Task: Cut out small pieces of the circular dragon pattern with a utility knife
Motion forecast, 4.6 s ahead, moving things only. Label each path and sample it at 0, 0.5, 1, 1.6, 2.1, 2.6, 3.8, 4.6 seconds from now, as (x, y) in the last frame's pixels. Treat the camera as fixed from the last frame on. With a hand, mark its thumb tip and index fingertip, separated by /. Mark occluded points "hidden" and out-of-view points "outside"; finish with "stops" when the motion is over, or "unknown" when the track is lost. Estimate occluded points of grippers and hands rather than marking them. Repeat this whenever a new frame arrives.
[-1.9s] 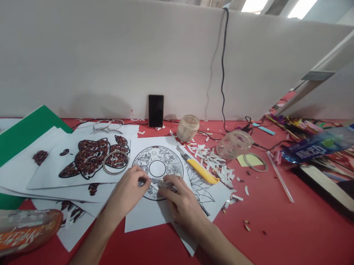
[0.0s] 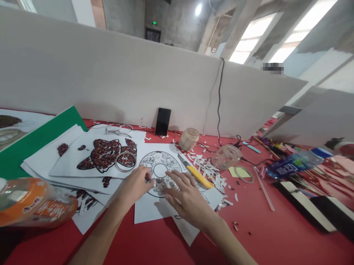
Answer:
yellow utility knife: (197, 174) (194, 167) (198, 199) (170, 212) (174, 208) (167, 211) (176, 225) (167, 213)
left hand: (151, 180)/(150, 181) (150, 200)/(154, 182) (158, 202)/(153, 181) (159, 204)/(155, 179) (158, 205)/(155, 180) (154, 202)/(159, 183) (152, 203)/(158, 189) (152, 203)/(157, 181)
right hand: (170, 191)/(165, 185) (200, 174)/(196, 166) (201, 208)/(196, 186) (180, 226)/(171, 206) (180, 216)/(177, 200) (174, 225)/(170, 205) (164, 181)/(162, 186) (173, 224)/(165, 206)

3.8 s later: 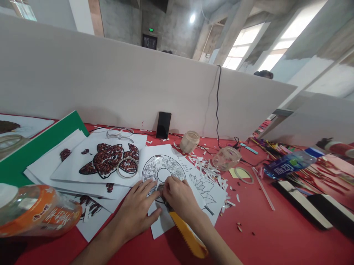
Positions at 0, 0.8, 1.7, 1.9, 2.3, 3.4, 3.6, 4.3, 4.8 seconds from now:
yellow utility knife: (183, 228) (173, 216) (197, 175) (202, 184) stops
thin tape rings: (127, 167) (127, 167) (130, 165) (148, 165) (166, 178) (163, 177) (163, 180) (121, 161) (122, 161)
left hand: (157, 206)/(162, 192) (158, 206)/(161, 184) (133, 173)/(136, 171) (148, 173)/(149, 173) (167, 187)/(169, 182) (165, 189)/(169, 189) (164, 189)/(168, 191) (130, 167)/(132, 163) (164, 183)/(164, 182)
right hand: (168, 184)/(167, 189) (179, 227)/(171, 209) (198, 177)/(197, 170) (189, 178)/(186, 169) (172, 184)/(170, 171) (172, 190)/(170, 191) (172, 189)/(168, 191) (181, 184)/(178, 180) (173, 194)/(167, 186)

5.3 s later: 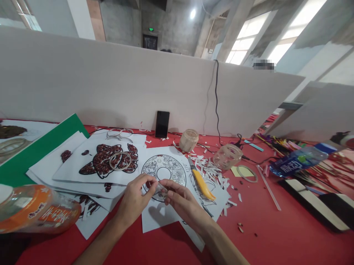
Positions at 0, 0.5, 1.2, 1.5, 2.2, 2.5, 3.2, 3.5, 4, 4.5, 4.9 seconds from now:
yellow utility knife: (201, 183) (201, 183) (201, 183) (201, 183) (201, 183) (201, 183) (201, 183) (201, 183) (201, 183) (202, 185) (180, 215)
left hand: (155, 182)/(157, 186) (156, 182)/(156, 186) (160, 185)/(159, 190) (152, 183)/(157, 178) (156, 192)/(160, 181) (156, 191)/(163, 181) (154, 190)/(165, 180) (154, 190)/(165, 182) (156, 192)/(162, 178) (166, 207)/(161, 178) (166, 207)/(161, 179)
right hand: (168, 192)/(161, 182) (169, 191)/(168, 172) (169, 198)/(163, 198) (175, 187)/(172, 185) (166, 188)/(163, 189) (166, 189)/(162, 191) (168, 193)/(164, 196) (165, 202)/(161, 194) (176, 196)/(172, 193) (201, 188)/(196, 173) (188, 221)/(176, 208)

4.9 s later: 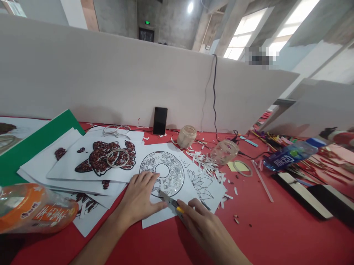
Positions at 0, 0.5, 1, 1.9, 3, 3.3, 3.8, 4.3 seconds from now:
right hand: (186, 214)/(175, 202) (189, 218)/(177, 205) (189, 223)/(178, 207) (189, 208)/(182, 216) (186, 217)/(174, 205) (186, 219)/(175, 205) (186, 216)/(175, 208) (188, 200)/(181, 205)

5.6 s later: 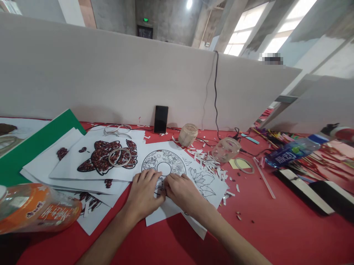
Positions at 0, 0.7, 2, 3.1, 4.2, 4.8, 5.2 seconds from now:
yellow utility knife: hidden hidden (187, 208) (194, 181) (199, 167) (203, 164) (178, 175)
circular dragon pattern sheet: (164, 178) (164, 178) (165, 178) (160, 177) (166, 181) (165, 182) (160, 187)
left hand: (161, 188)/(164, 174) (161, 190)/(164, 174) (169, 203)/(163, 173) (148, 177)/(152, 167) (157, 188)/(161, 176) (155, 186)/(159, 174) (152, 182)/(156, 176)
right hand: (168, 185)/(168, 187) (168, 183)/(168, 185) (193, 213)/(184, 206) (195, 167)/(188, 170) (200, 168)/(198, 163) (204, 168)/(201, 160) (183, 181)/(178, 173)

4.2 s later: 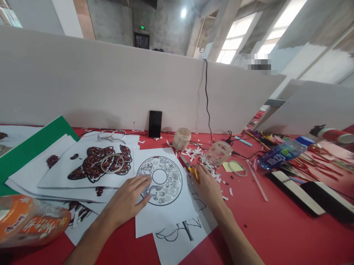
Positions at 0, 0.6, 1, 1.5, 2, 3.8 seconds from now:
yellow utility knife: (192, 172) (195, 168) (171, 180) (188, 180) (192, 186) (192, 186)
circular dragon pattern sheet: (159, 186) (157, 188) (152, 193) stops
left hand: (149, 194)/(153, 182) (147, 192)/(152, 180) (144, 188)/(149, 182) (144, 189)/(146, 182) (143, 188)/(146, 181) (158, 164)/(159, 154)
right hand: (193, 172)/(191, 167) (197, 172)/(193, 164) (176, 186)/(170, 178) (195, 183)/(191, 178) (221, 154)/(238, 144) (183, 130)/(187, 126)

